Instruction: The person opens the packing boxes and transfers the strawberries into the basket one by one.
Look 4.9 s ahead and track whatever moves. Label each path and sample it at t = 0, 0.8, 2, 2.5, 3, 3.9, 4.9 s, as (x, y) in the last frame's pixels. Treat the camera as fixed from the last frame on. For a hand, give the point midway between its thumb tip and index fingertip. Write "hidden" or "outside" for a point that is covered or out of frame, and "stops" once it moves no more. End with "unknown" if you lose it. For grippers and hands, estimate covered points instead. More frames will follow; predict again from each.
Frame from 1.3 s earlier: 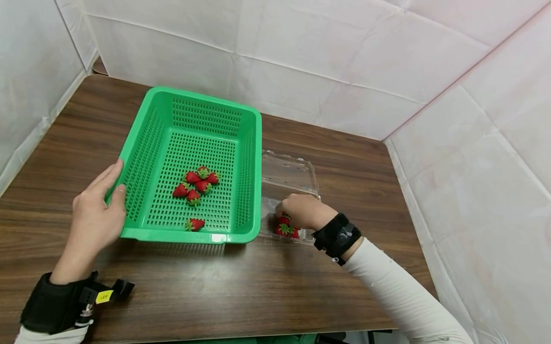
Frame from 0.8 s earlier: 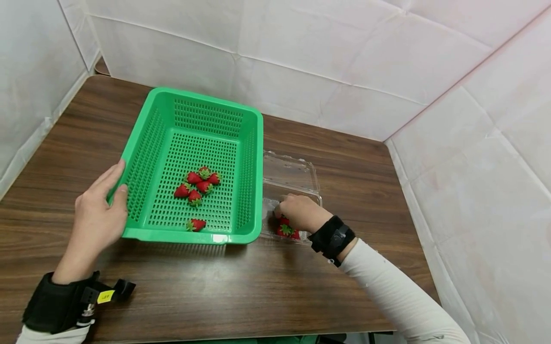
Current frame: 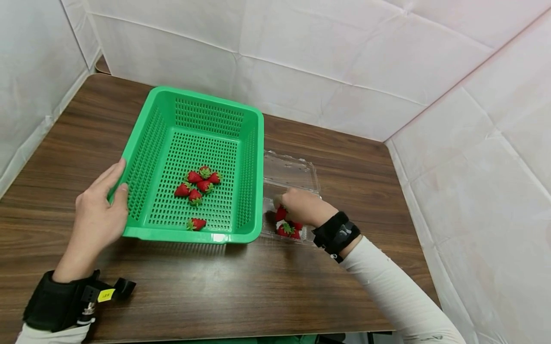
red strawberry: (282, 213) (274, 189) (232, 182) (218, 190) (211, 198) (209, 206) (209, 204)
right hand: (284, 213) (276, 192) (234, 187) (226, 192) (219, 195) (210, 194) (247, 183)

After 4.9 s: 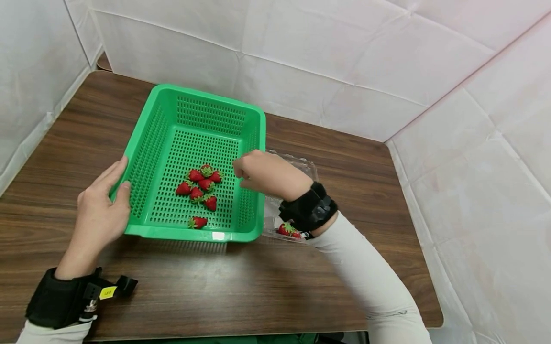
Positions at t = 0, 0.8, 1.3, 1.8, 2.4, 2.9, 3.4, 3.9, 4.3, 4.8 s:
red strawberry: (285, 229) (285, 229) (285, 229) (283, 227) (282, 210) (270, 194) (244, 192) (222, 193) (208, 199) (191, 206)
right hand: (249, 182) (288, 221) (285, 227) (284, 225) (289, 214) (272, 197) (249, 195) (232, 189) (220, 187) (199, 195)

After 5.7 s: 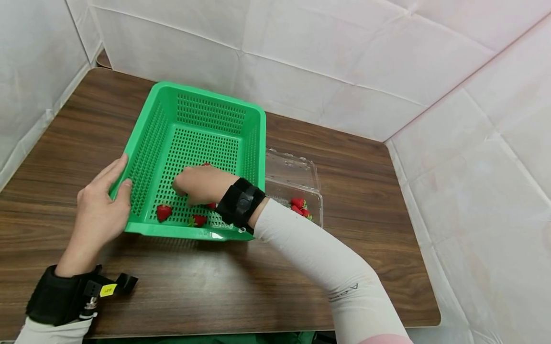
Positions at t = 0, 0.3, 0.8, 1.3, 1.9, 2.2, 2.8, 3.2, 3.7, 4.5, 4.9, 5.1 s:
red strawberry: (293, 210) (293, 210) (293, 210) (293, 210) (293, 210) (293, 210) (290, 209) (286, 208) (284, 209) (279, 189) (265, 186) (257, 185)
right hand: (197, 199) (196, 200) (230, 192) (270, 192) (293, 209) (293, 211) (289, 211) (284, 211) (282, 212) (275, 195) (263, 191) (256, 190)

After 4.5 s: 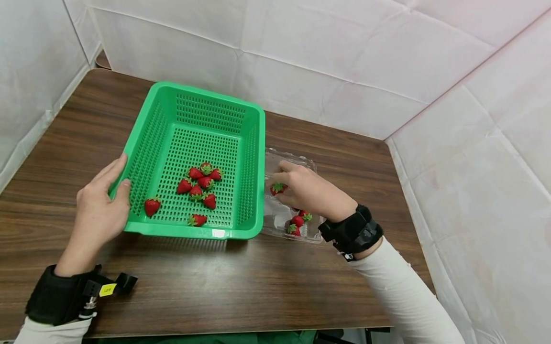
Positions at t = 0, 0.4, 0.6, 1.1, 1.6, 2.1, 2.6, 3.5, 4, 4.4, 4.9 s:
red strawberry: (278, 188) (264, 185) (257, 184) (243, 184) (225, 185) (208, 188) (196, 195) (194, 207) stops
right hand: (275, 194) (263, 191) (255, 190) (242, 191) (225, 194) (212, 198) (202, 198) (205, 199) (216, 194) (249, 190) (282, 199)

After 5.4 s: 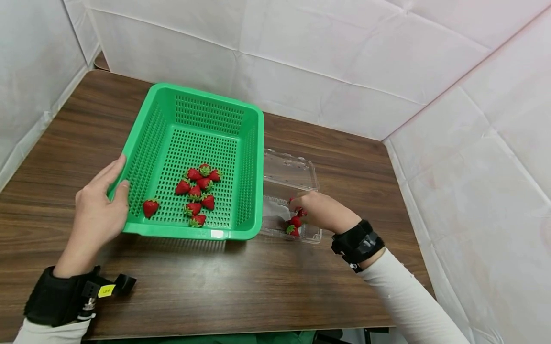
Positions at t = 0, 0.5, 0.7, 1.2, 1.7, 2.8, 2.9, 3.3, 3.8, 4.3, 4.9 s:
red strawberry: (295, 221) (295, 221) (295, 219) (294, 213) (288, 204) (259, 185) (252, 184) (235, 181) (216, 178) (205, 176) (193, 184)
right hand: (297, 215) (295, 219) (295, 220) (291, 215) (287, 206) (259, 188) (253, 187) (237, 184) (219, 182) (210, 181) (204, 185)

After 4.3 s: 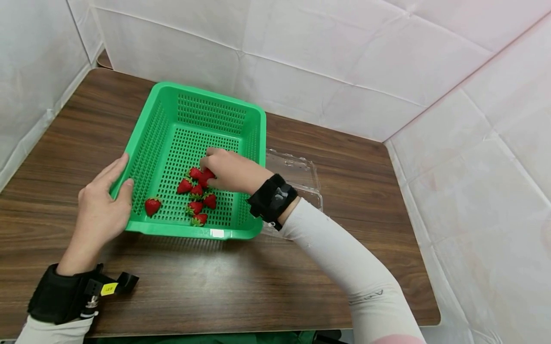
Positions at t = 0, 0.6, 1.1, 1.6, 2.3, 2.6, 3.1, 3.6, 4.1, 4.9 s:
red strawberry: (208, 175) (195, 183) (194, 181) (198, 179) stops
red strawberry: (297, 203) (297, 203) (297, 203) (297, 203) (297, 203) (297, 203) (297, 203) (295, 205) (289, 205) (287, 198)
right hand: (212, 180) (206, 184) (200, 185) (210, 179) (269, 185) (288, 193) (297, 199) (299, 208) (287, 208) (285, 202)

